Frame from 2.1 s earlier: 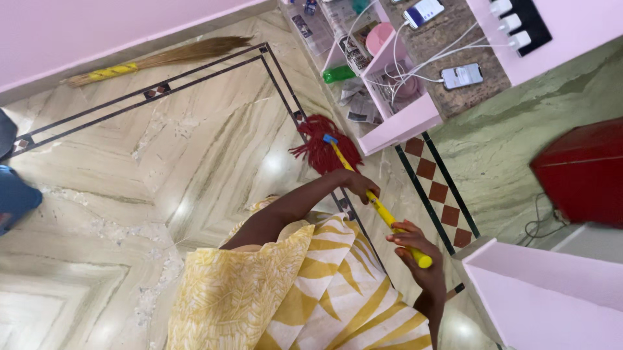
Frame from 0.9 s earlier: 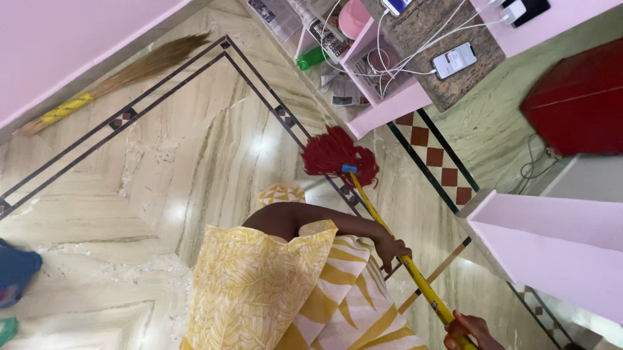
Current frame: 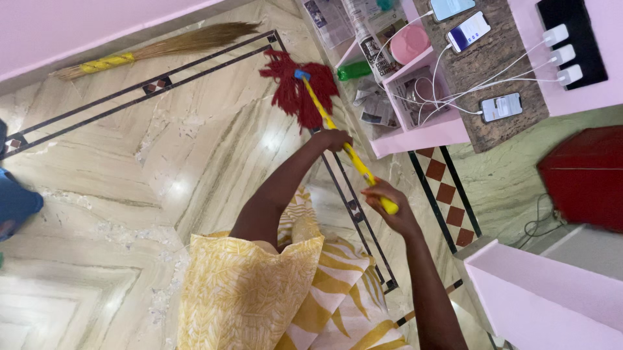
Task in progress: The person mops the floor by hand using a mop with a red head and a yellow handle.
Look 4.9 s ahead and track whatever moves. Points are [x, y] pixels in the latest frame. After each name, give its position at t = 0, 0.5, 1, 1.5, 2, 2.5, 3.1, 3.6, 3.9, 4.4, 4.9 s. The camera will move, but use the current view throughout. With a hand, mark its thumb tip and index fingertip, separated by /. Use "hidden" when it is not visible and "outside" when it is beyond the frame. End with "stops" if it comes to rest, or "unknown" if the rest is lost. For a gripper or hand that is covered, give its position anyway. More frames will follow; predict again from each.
red mop with yellow handle: [320, 109] [305, 121] [365, 221] [382, 260] [345, 200] [284, 101] [305, 158] [364, 256] [356, 221] [299, 127] [238, 125]
left hand: [340, 151]/[351, 147] [318, 184]/[329, 165] [369, 297]/[386, 276] [378, 310]/[397, 310] [364, 254]/[382, 251] [311, 160]/[310, 126] [332, 216]/[350, 205] [356, 294]/[375, 294] [360, 268]/[368, 265] [323, 183]/[324, 169] [292, 163]/[285, 138]
right hand: [366, 202]/[364, 194] [339, 232]/[337, 229] outside outside [405, 338]/[402, 320] [322, 187]/[321, 177] [379, 277]/[380, 268] outside/[364, 329] [381, 343]/[387, 328] [341, 250]/[333, 239] [315, 210]/[315, 206]

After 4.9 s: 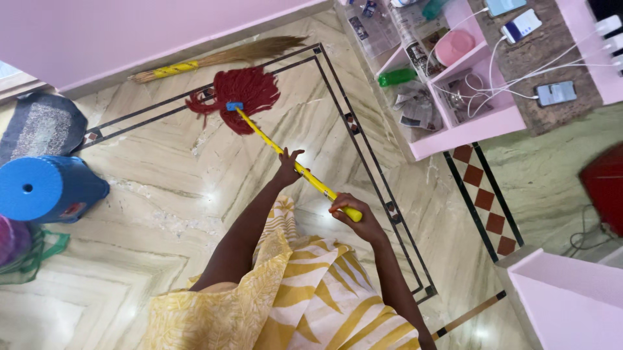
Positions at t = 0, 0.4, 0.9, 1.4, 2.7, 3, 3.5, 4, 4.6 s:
red mop with yellow handle: [263, 136] [333, 158] [430, 237] [342, 184] [408, 254] [390, 261] [314, 174] [344, 190] [442, 292]
left hand: [313, 170]/[307, 147] [355, 214]/[359, 197] [422, 276]/[438, 267] [364, 225]/[375, 218] [402, 300]/[412, 288] [391, 317]/[402, 310] [348, 229]/[353, 202] [369, 249]/[366, 215] [421, 347]/[442, 321]
right hand: [332, 215]/[332, 212] [369, 272]/[367, 264] [449, 334]/[456, 308] [441, 293]/[448, 270] [402, 348]/[404, 325] outside [405, 264]/[405, 254] [416, 295]/[412, 281] outside

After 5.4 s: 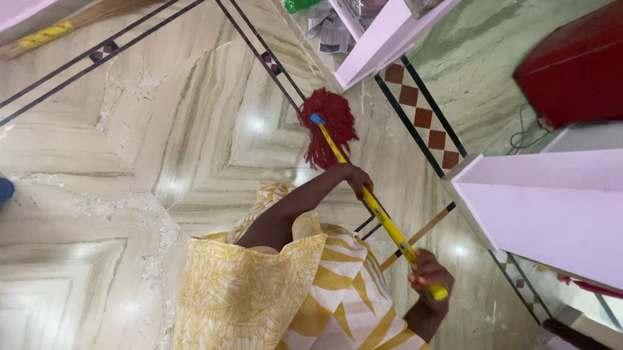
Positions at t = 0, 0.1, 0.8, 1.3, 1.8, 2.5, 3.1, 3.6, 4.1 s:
red mop with yellow handle: [340, 157] [332, 135] [362, 168] [460, 254] [449, 217] [425, 140] [507, 205] [476, 136] [483, 171]
left hand: [360, 203]/[372, 196] [351, 178]/[360, 167] [379, 217]/[394, 199] [433, 291]/[453, 285] [432, 261]/[443, 262] [438, 194]/[447, 184] [480, 255]/[488, 248] [463, 182]/[467, 173] [460, 216]/[471, 209]
right hand: [416, 285]/[421, 279] [395, 247]/[400, 239] [455, 280]/[453, 270] outside outside [486, 272]/[488, 265] [511, 316]/[518, 310] [505, 250]/[511, 241] [494, 287]/[493, 280]

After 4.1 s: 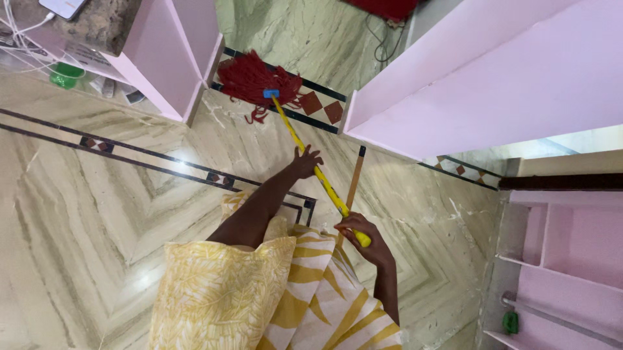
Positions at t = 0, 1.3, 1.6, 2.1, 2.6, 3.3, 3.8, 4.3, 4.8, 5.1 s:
red mop with yellow handle: [292, 131] [314, 180] [370, 209] [337, 198] [216, 140] [304, 177] [322, 170] [237, 118] [247, 122] [306, 143]
left hand: [321, 173]/[326, 161] [333, 214]/[344, 207] [377, 242]/[391, 233] [350, 232]/[356, 222] [266, 171]/[259, 154] [340, 210]/[335, 188] [339, 201]/[336, 197] [273, 146]/[271, 141] [307, 165]/[307, 156] [338, 187]/[340, 177]
right hand: [341, 232]/[337, 227] [392, 284]/[389, 272] [421, 315]/[423, 300] [381, 308]/[384, 299] [290, 226]/[286, 216] [344, 280]/[340, 266] [336, 271]/[334, 250] [275, 187]/[279, 180] [322, 203]/[324, 203] [331, 225]/[335, 226]

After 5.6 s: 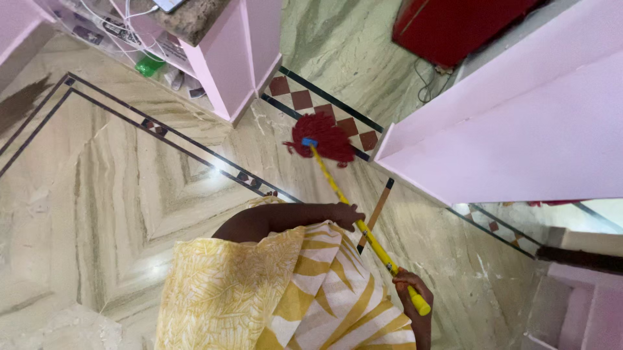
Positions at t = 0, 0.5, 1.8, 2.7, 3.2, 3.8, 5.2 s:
red mop with yellow handle: [331, 182] [292, 179] [368, 209] [334, 199] [421, 242] [298, 187] [397, 264]
left hand: [354, 232]/[366, 219] [335, 217]/[339, 200] [385, 254]/[392, 249] [356, 247]/[367, 222] [412, 280]/[423, 274] [322, 222]/[336, 214] [405, 310]/[416, 298]
right hand: [395, 281]/[395, 277] [385, 247]/[382, 243] [430, 325]/[431, 316] [385, 297]/[379, 283] [407, 335]/[410, 317] [379, 280]/[376, 270] outside

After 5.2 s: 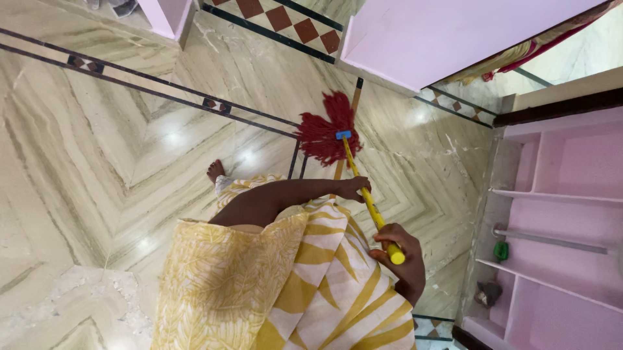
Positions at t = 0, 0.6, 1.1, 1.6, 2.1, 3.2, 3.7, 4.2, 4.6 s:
red mop with yellow handle: [352, 165] [267, 157] [60, 108] [195, 143] [324, 190] [341, 164] [346, 136] [352, 88] [290, 94]
left hand: [371, 207]/[379, 194] [320, 191]/[324, 181] [167, 126]/[136, 104] [286, 186]/[295, 169] [356, 249]/[373, 246] [361, 218]/[366, 211] [367, 192]/[375, 184] [366, 149]/[367, 138] [320, 128]/[320, 113]
right hand: [370, 248]/[377, 231] [394, 230]/[393, 223] [172, 155]/[167, 152] [314, 214]/[314, 208] [400, 310]/[403, 293] [381, 256]/[381, 247] [388, 226]/[385, 221] [361, 175]/[361, 170] [331, 175]/[328, 174]

